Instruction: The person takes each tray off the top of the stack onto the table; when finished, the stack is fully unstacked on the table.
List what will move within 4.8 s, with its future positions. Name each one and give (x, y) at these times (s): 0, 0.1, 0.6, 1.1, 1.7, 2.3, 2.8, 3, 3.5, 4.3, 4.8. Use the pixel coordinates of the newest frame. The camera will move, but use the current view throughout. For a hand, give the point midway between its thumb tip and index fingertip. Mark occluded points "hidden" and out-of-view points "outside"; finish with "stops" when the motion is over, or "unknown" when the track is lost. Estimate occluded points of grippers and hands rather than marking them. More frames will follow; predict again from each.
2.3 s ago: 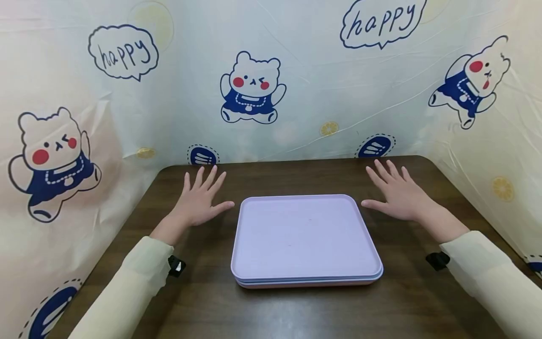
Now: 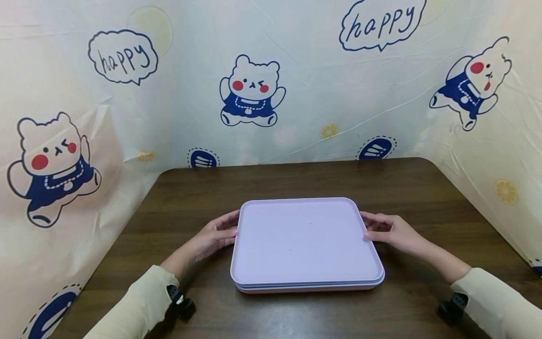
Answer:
lilac tray: (305, 239) (305, 239) (305, 239) (305, 239) (305, 238) (307, 237) (310, 234) (312, 234) (317, 226) (310, 177) (305, 175)
right hand: (355, 223) (355, 223) (353, 224) (353, 225) (350, 222) (354, 216) (355, 210) (356, 209) (360, 200) (352, 162) (343, 160)

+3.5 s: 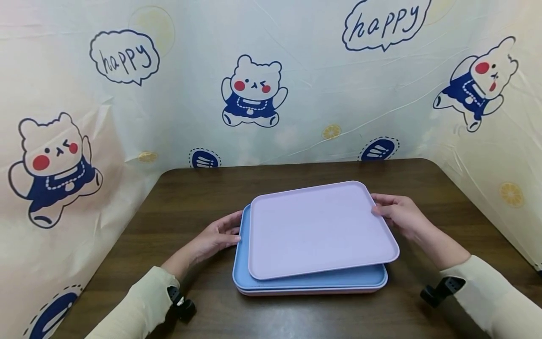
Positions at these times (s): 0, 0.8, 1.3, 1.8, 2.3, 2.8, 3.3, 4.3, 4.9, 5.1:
lilac tray: (319, 228) (312, 178) (307, 176) (307, 177) (305, 179) (303, 181) stops
right hand: (363, 202) (355, 163) (345, 161) (344, 162) (342, 174) (341, 180) (339, 181) (342, 181) (351, 184) (353, 188)

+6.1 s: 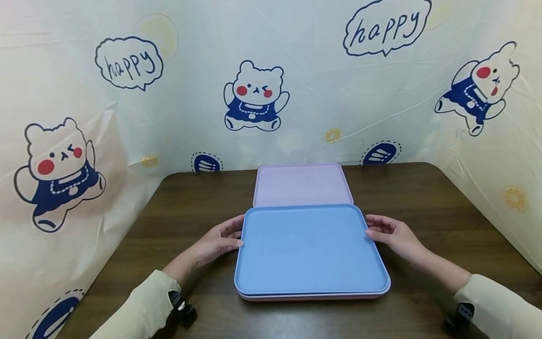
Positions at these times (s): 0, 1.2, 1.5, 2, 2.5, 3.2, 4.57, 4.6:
medium blue tray: (309, 247) (309, 247) (311, 245) (313, 243) (314, 241) (315, 240) (334, 213) (336, 210)
right hand: (359, 224) (358, 229) (360, 225) (361, 219) (363, 221) (370, 231) (393, 209) (394, 208)

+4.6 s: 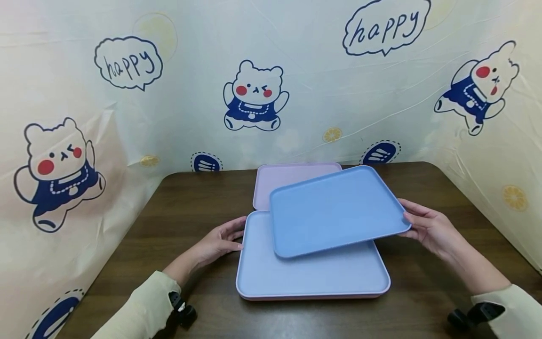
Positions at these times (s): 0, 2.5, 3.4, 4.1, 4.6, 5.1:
medium blue tray: (335, 210) hidden (401, 182) stops

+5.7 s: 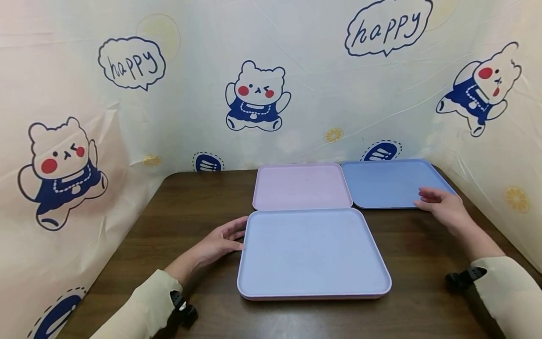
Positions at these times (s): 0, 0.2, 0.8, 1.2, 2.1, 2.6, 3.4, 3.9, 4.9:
pale periwinkle tray: (312, 250) (312, 250) (312, 250) (312, 250) (311, 251) (312, 250) (315, 247) (323, 247) (344, 234)
right hand: (409, 194) (396, 195) (368, 212) (363, 224) (359, 234) (360, 231) (363, 222) (368, 222) (388, 209)

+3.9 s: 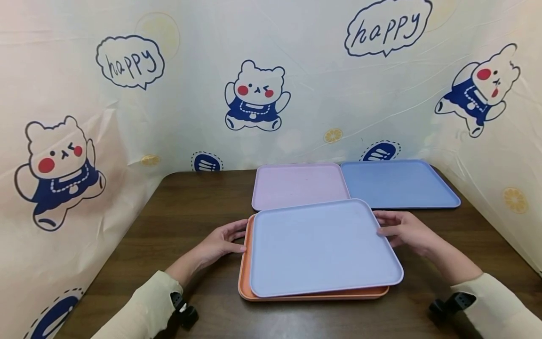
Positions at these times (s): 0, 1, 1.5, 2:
pale periwinkle tray: (322, 247) (343, 234) (369, 223) (401, 217)
right hand: (367, 222) (388, 210) (417, 204) (454, 203)

